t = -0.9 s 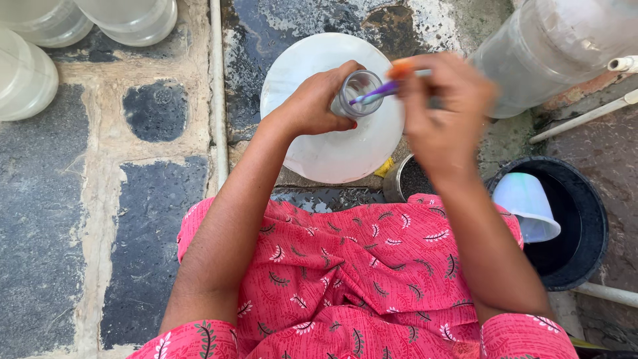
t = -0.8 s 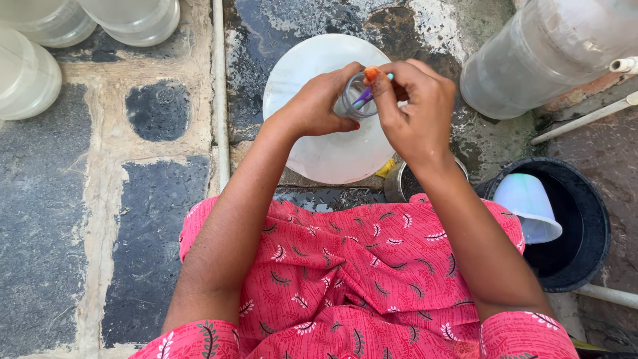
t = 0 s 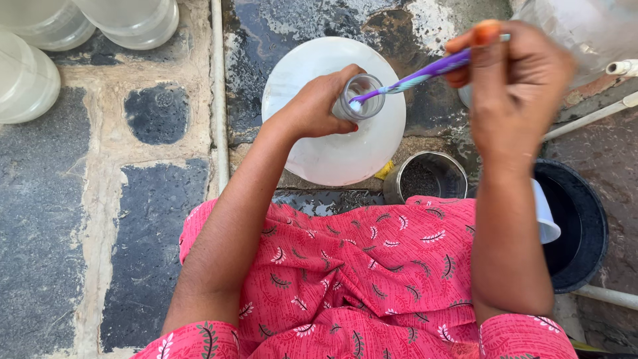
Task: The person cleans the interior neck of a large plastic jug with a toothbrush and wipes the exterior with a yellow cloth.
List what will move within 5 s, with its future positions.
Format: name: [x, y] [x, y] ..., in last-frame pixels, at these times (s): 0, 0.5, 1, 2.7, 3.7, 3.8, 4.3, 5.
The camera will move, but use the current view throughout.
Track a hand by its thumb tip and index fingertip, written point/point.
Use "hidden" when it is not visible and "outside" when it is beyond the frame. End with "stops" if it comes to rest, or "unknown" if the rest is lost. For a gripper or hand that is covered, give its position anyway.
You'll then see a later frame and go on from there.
large translucent plastic jug: [334, 113] [334, 115] [335, 115] hidden [311, 94] [313, 95] [291, 100] [291, 113]
purple toothbrush: [429, 72] [394, 88] [382, 104] [417, 178] stops
yellow cloth: [384, 171] [384, 171] [384, 171] hidden hidden hidden [416, 97] [339, 98]
right hand: [470, 35]/[448, 49] [424, 55]/[411, 75] [400, 80]/[399, 95] [356, 164]/[357, 157] [364, 155]/[365, 150] [377, 149]/[378, 145] [440, 94]/[425, 86] [335, 108]/[336, 90]

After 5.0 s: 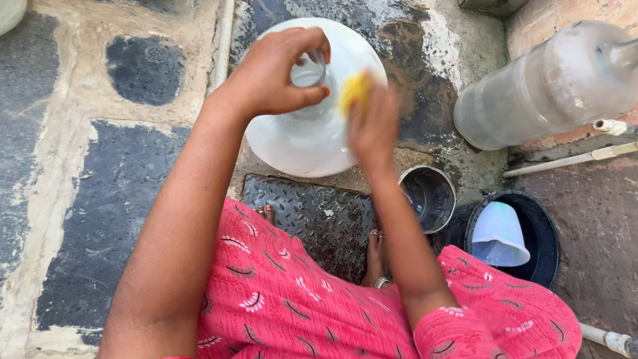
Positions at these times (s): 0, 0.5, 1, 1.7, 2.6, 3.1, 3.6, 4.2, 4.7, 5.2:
large translucent plastic jug: [314, 102] [319, 100] [318, 101] [308, 100] [287, 94] [306, 79] [313, 73] [316, 96] [300, 106] [306, 85]
yellow cloth: [356, 93] [334, 88] [324, 83] [350, 114] [361, 112] [345, 104] [340, 162] [380, 76] [366, 73] [324, 111]
left hand: [323, 86]/[319, 55] [319, 58]/[307, 47] [317, 58]/[307, 46] [280, 51]/[269, 43] [211, 53]/[200, 48] [283, 57]/[256, 28] [303, 67]/[284, 23] [312, 54]/[286, 32] [304, 64]/[284, 37] [298, 37]/[273, 21]
right hand: [354, 104]/[358, 84] [332, 97]/[334, 61] [327, 86]/[324, 51] [364, 132]/[367, 96] [367, 117]/[359, 103] [361, 136]/[361, 92] [373, 146]/[343, 142] [406, 103]/[379, 74] [383, 88]/[367, 55] [309, 148]/[323, 100]

